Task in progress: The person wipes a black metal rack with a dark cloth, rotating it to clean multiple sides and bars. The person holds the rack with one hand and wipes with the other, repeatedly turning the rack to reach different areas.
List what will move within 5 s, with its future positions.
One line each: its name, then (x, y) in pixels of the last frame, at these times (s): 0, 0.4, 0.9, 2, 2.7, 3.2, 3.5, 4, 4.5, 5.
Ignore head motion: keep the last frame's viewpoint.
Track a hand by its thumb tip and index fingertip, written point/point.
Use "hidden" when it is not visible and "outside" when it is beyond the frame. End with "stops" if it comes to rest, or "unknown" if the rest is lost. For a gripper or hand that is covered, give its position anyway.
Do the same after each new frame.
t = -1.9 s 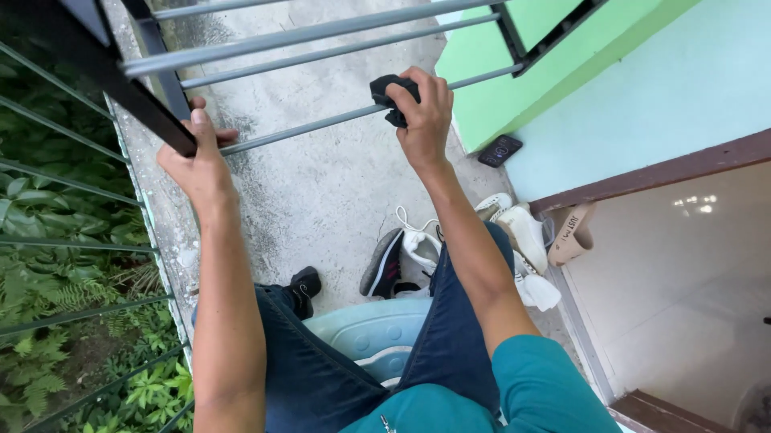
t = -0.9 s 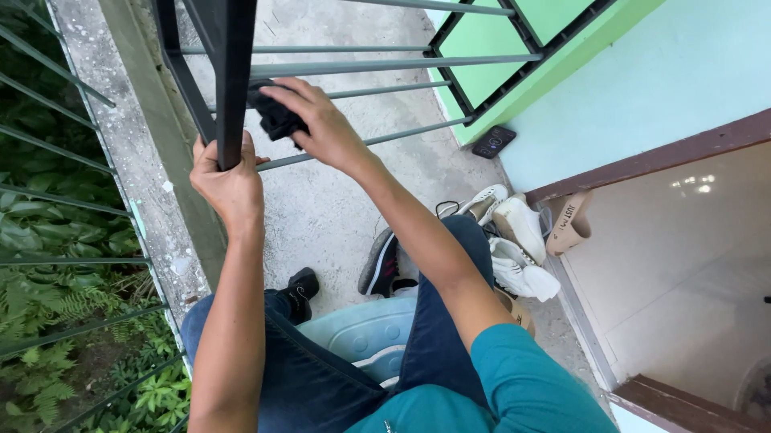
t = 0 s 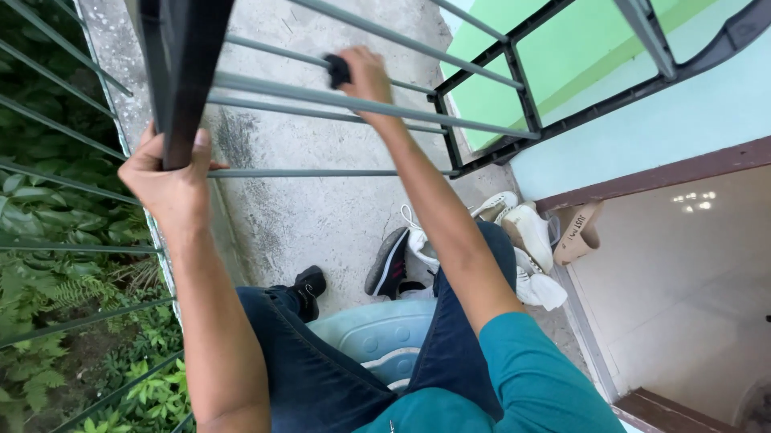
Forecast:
black metal rack with gray bars: (355, 96) (388, 99) (319, 60) (370, 153) (332, 137) (349, 122) (349, 133) (352, 145) (354, 145) (361, 149)
dark cloth: (337, 71) (289, 80) (551, 80) (456, 95) (480, 123) (507, 137) (499, 150) (498, 153) (508, 120) (403, 103)
left hand: (206, 133)/(213, 150) (234, 131)/(233, 153) (158, 127)/(160, 139) (190, 137)/(161, 136) (144, 123)/(156, 155) (188, 108)/(187, 124) (213, 108)/(201, 120) (219, 105)/(224, 134) (223, 108)/(236, 138) (240, 110)/(248, 125)
right hand: (339, 84)/(335, 62) (302, 93)/(281, 66) (557, 83)/(576, 59) (465, 110)/(458, 94) (466, 139)/(475, 123) (484, 133)/(510, 123) (489, 135)/(503, 125) (487, 144)/(503, 132) (508, 113)/(522, 102) (398, 122)/(404, 92)

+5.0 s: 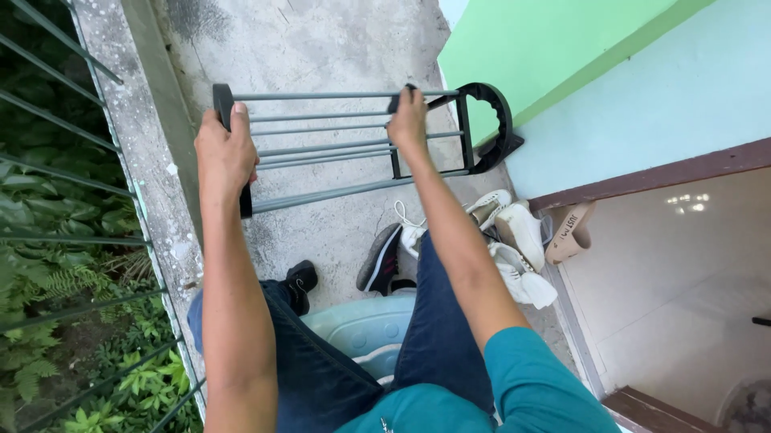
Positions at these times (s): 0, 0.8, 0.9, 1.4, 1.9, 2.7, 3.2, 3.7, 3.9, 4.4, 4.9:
black metal rack with gray bars: (355, 147) (364, 136) (364, 134) (370, 133) (375, 127) (391, 122) (360, 140) (358, 143) (361, 137) (338, 143) (369, 140)
dark cloth: (400, 100) (449, 134) (436, 155) (325, 135) (461, 114) (312, 125) (445, 171) (366, 165) (390, 152) (435, 128) (401, 60)
left hand: (233, 104)/(241, 120) (255, 92)/(256, 110) (252, 90)/(256, 109) (255, 89)/(260, 108) (270, 82)/(270, 102) (301, 60)/(290, 95) (284, 81)/(284, 102) (288, 97)/(273, 95) (280, 93)/(257, 90) (264, 100)/(250, 99) (306, 92)/(311, 107)
right hand: (395, 119)/(401, 89) (459, 142)/(456, 125) (428, 140)/(431, 132) (348, 157)/(322, 128) (468, 137)/(475, 108) (322, 147)/(296, 113) (456, 177)/(449, 176) (364, 172)/(351, 150) (284, 168)/(271, 135) (439, 147)/(436, 131) (396, 100)/(409, 52)

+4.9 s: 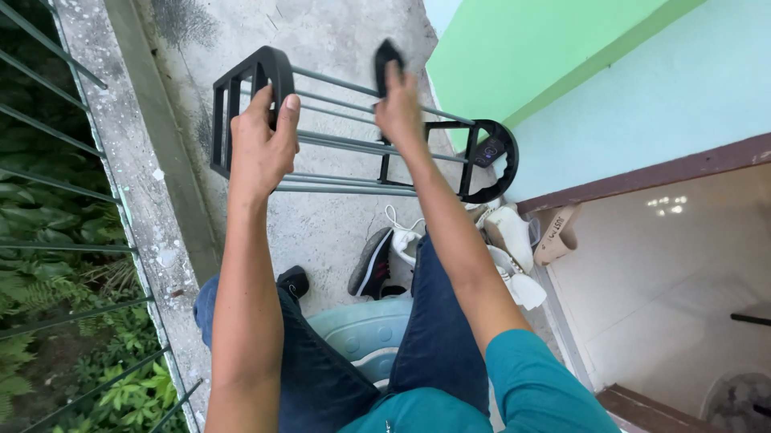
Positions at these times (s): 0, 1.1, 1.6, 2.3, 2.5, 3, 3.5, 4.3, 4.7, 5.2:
black metal rack with gray bars: (355, 142) (349, 138) (334, 136) (384, 130) (366, 133) (348, 136) (340, 138) (349, 145) (350, 148) (345, 144)
dark cloth: (387, 66) (457, 135) (477, 107) (380, 101) (339, 106) (354, 21) (379, 34) (396, 65) (468, 101) (411, 84)
left hand: (293, 95)/(298, 110) (255, 99)/(252, 96) (155, 102)/(153, 106) (317, 90)/(342, 74) (300, 81)/(324, 53) (257, 83)/(274, 57) (228, 90)/(246, 64) (230, 93)/(245, 70) (226, 95)/(240, 73) (208, 90)/(221, 71)
right hand: (382, 105)/(394, 59) (453, 133)/(454, 121) (493, 91)/(490, 90) (385, 117)/(391, 86) (342, 110)/(340, 94) (361, 86)/(341, 26) (388, 78)/(383, 30) (420, 105)/(400, 62) (481, 111)/(483, 80) (425, 136)/(399, 97)

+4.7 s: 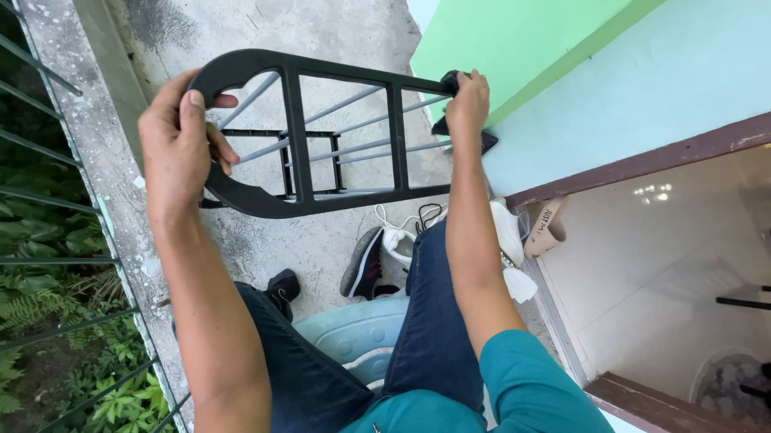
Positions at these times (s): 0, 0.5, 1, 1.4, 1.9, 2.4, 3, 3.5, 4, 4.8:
black metal rack with gray bars: (325, 144) (321, 140) (312, 145) (307, 145) (305, 144) (296, 134) (300, 136) (313, 143) (337, 139) (308, 136)
dark cloth: (448, 94) (388, 77) (387, 117) (269, 108) (287, 188) (414, 150) (371, 107) (380, 77) (460, 122) (420, 168)
left hand: (192, 94)/(208, 70) (174, 89)/(188, 69) (173, 96)/(189, 75) (187, 91)/(201, 71) (186, 91)/(197, 72) (176, 86)/(161, 70) (195, 98)/(189, 72) (206, 92)/(190, 62) (230, 79)/(215, 61) (200, 81)/(183, 71)
right hand: (461, 104)/(462, 72) (405, 130)/(376, 92) (405, 125)/(386, 97) (315, 153)/(266, 129) (326, 222)/(269, 222) (428, 188)/(425, 154) (402, 138)/(378, 106) (413, 95)/(388, 60) (485, 129)/(472, 96) (440, 183)/(427, 155)

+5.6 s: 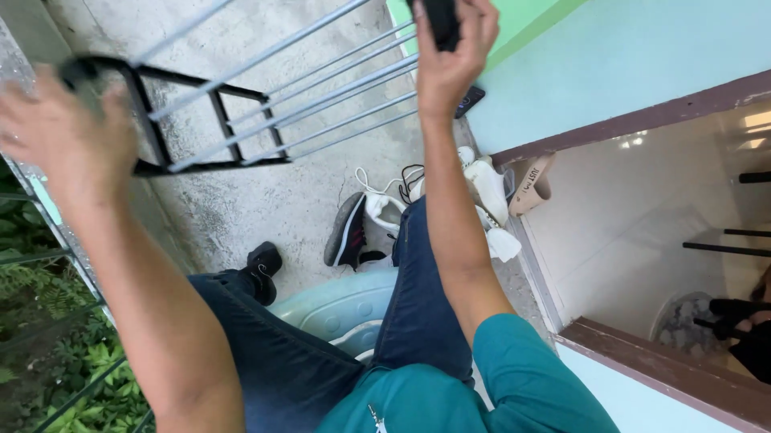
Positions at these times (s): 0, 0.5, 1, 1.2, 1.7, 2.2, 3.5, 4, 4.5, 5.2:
black metal rack with gray bars: (283, 84) (283, 83) (287, 95) (286, 103) (313, 113) (280, 96) (264, 102) (287, 79) (297, 79) (283, 94)
dark cloth: (438, 22) (473, 26) (475, 19) (391, 45) (220, 118) (310, 37) (377, 79) (356, 82) (330, 89) (364, 81)
left hand: (114, 88)/(35, 67) outside/(26, 74) (128, 87)/(140, 102) (132, 121)/(101, 101) (176, 68)/(176, 97) (264, 41)/(276, 28) (301, 107)/(294, 68) (337, 122)/(308, 38) (290, 98)/(257, 29) (319, 138)/(307, 55)
right hand: (418, 11)/outside (465, 20)/(479, 13) (463, 28)/(483, 9) (413, 63)/(394, 38) (262, 135)/(216, 116) (321, 36)/outside (380, 57)/(379, 52) (369, 73)/(375, 63) (315, 131)/(304, 111) (391, 78)/(369, 50)

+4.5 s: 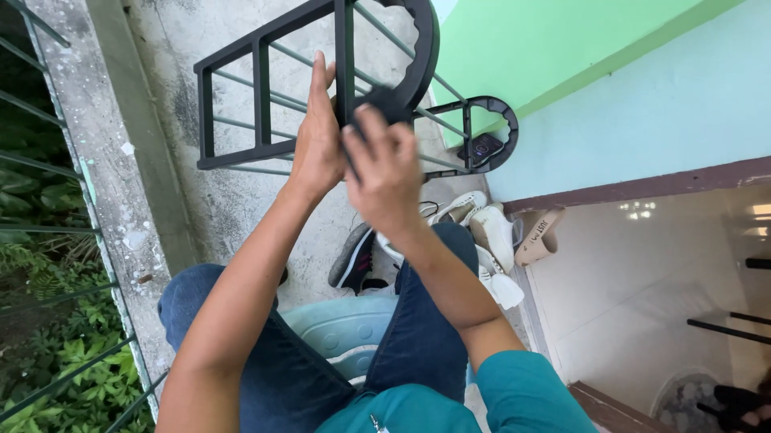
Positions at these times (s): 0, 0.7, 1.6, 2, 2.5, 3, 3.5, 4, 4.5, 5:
black metal rack with gray bars: (349, 99) (332, 111) (349, 112) (364, 108) (353, 106) (351, 108) (357, 107) stops
dark cloth: (377, 111) (403, 110) (359, 148) (355, 144) (348, 136) (351, 137) (369, 87) (374, 96) (380, 101) (368, 103)
left hand: (341, 114)/(323, 54) (355, 154)/(360, 81) (334, 169)/(330, 84) (331, 167)/(335, 80) (329, 168)/(332, 79) (330, 168)/(331, 81) (337, 162)/(343, 78) (345, 168)/(350, 80) (348, 175)/(355, 86) (384, 170)/(346, 83)
right hand: (357, 144)/(352, 126) (428, 111)/(412, 85) (389, 154)/(349, 140) (358, 153)/(342, 155) (355, 145)/(347, 157) (369, 133)/(360, 151) (365, 104)/(363, 70) (373, 98)/(365, 68) (375, 106)/(378, 78) (363, 108)/(367, 77)

